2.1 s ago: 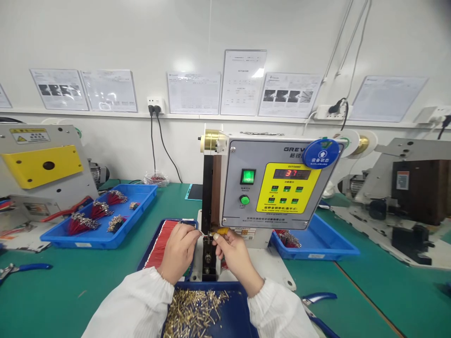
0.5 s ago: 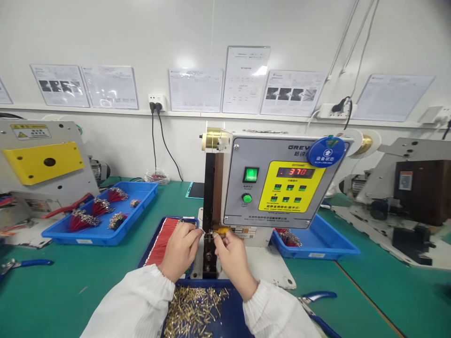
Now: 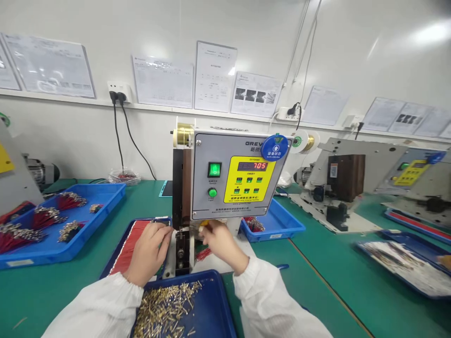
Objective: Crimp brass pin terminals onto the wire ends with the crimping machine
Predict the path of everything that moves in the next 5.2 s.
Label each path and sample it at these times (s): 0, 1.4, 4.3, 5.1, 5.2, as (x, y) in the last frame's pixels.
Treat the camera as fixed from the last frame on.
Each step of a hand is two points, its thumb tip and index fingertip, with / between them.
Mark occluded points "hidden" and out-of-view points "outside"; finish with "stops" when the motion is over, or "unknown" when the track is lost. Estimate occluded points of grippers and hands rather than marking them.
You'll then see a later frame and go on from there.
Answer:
left hand: (171, 233)/(173, 231) (150, 224)/(152, 224) (158, 233)/(161, 237) stops
right hand: (205, 227)/(203, 233) (199, 270)/(205, 272) (186, 294)/(187, 295) (187, 288)/(182, 293) (187, 281)/(178, 287)

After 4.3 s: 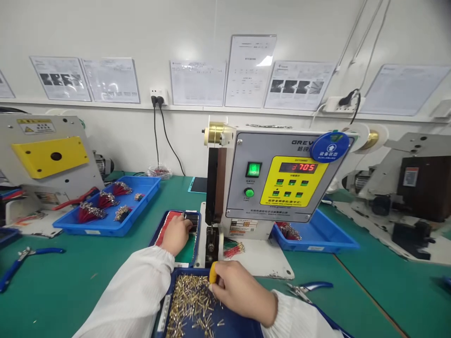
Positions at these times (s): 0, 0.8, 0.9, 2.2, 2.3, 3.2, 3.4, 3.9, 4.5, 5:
brass pin terminal: hidden (210, 281) (210, 274) (216, 227) stops
left hand: (189, 224)/(191, 227) (188, 222)/(190, 226) (188, 222)/(189, 227) (199, 224)/(206, 224) stops
right hand: (216, 284)/(217, 285) (216, 278)/(212, 282) (217, 272)/(209, 275) (217, 223)/(219, 231) stops

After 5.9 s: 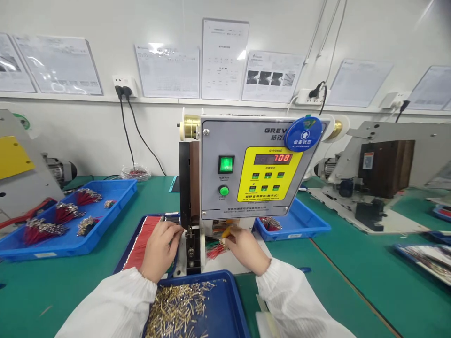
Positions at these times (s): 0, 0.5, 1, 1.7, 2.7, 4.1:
left hand: (179, 231)/(182, 231) (180, 231)/(183, 232) (180, 232)/(183, 232) (168, 230)/(171, 233) (167, 239)/(167, 244) (167, 229)/(170, 233)
right hand: (228, 238)/(225, 240) (224, 238)/(222, 240) (221, 264)/(224, 274) (195, 320)/(201, 313) (206, 311)/(212, 306) (202, 300)/(204, 302)

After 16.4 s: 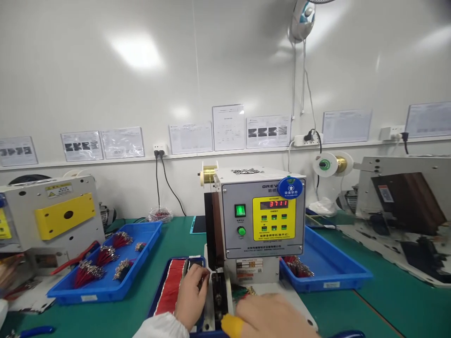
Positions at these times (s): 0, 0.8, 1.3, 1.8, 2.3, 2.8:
left hand: (206, 273)/(211, 278) (209, 274)/(213, 277) (179, 267)/(182, 265) (172, 273)/(174, 276) (180, 271)/(185, 273) (193, 285)/(196, 290)

